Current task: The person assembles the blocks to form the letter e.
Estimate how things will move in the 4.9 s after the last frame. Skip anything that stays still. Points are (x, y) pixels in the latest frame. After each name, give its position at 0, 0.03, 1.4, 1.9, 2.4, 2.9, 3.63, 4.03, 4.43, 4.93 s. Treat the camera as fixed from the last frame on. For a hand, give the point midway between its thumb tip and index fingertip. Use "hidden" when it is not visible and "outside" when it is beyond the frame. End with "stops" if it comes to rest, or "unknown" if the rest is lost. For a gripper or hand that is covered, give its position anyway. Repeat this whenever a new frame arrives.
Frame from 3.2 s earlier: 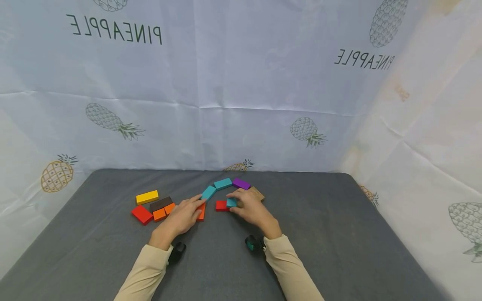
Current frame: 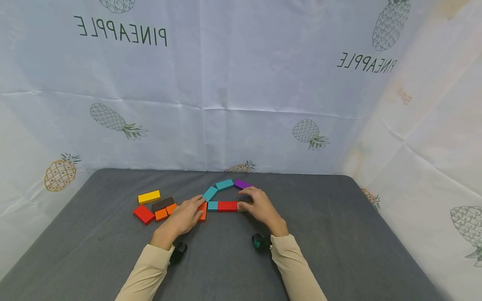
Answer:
right hand: (238, 201) (239, 201) (255, 202) (255, 202) unknown

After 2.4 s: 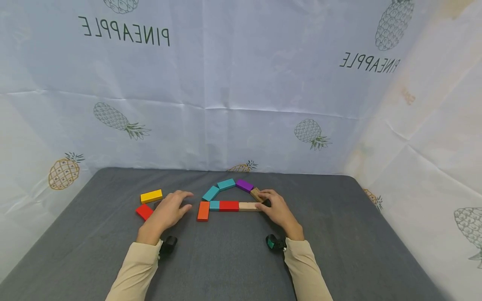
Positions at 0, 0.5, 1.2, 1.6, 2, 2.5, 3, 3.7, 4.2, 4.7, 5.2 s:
dark brown block: (166, 202) (166, 202) (168, 201) (168, 202) (169, 202) (168, 203) (169, 202) (175, 196) (182, 198) (192, 204) (196, 215)
left hand: (190, 205) (176, 205) (169, 206) (172, 205) (172, 206) (171, 208) (170, 206) (177, 196) (184, 200) (195, 207) (200, 220)

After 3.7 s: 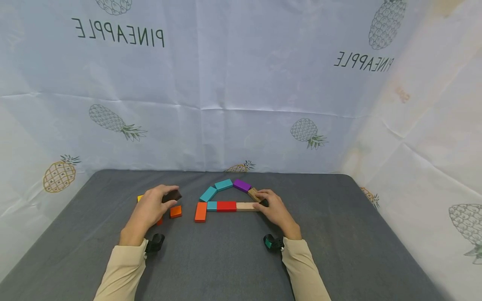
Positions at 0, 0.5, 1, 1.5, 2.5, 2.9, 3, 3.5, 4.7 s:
dark brown block: (172, 196) (178, 199) (188, 205) (193, 216) (190, 239) (194, 236) (196, 235) (200, 231) (200, 232)
left hand: (174, 197) (181, 201) (192, 208) (196, 221) (190, 244) (194, 241) (196, 239) (199, 237) (189, 228)

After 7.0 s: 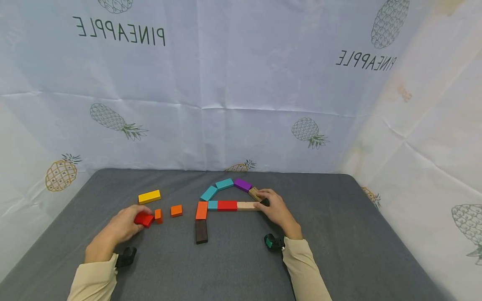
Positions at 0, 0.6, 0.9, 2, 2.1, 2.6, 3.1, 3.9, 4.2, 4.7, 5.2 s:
wide red block: (144, 219) (144, 217) (145, 214) (171, 217) (175, 219) (186, 226) (198, 238) (210, 248) (213, 254) stops
left hand: (142, 224) (146, 221) (148, 219) (175, 225) (178, 226) (190, 235) (201, 246) (213, 258) (216, 263) (210, 264) (209, 259)

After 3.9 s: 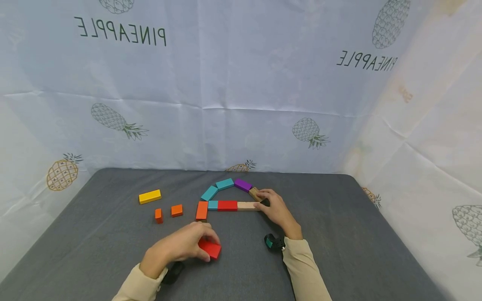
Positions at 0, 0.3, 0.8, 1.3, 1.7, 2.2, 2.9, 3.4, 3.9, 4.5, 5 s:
left hand: (213, 258) (216, 263) (210, 264) (209, 259) (206, 254) (212, 261) (208, 260) (204, 254) (208, 252) (211, 261) (208, 254)

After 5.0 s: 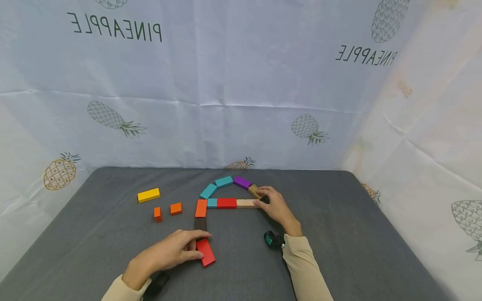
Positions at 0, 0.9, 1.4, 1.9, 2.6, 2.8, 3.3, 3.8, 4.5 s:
left hand: (207, 252) (207, 256) (205, 248) (194, 232) (179, 216) (175, 211) (164, 202) (155, 198) (151, 197)

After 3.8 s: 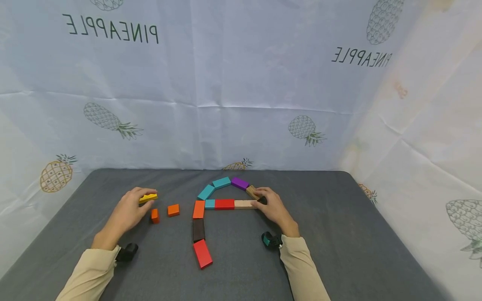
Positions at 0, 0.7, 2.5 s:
yellow block: (148, 198) (148, 196) (160, 196)

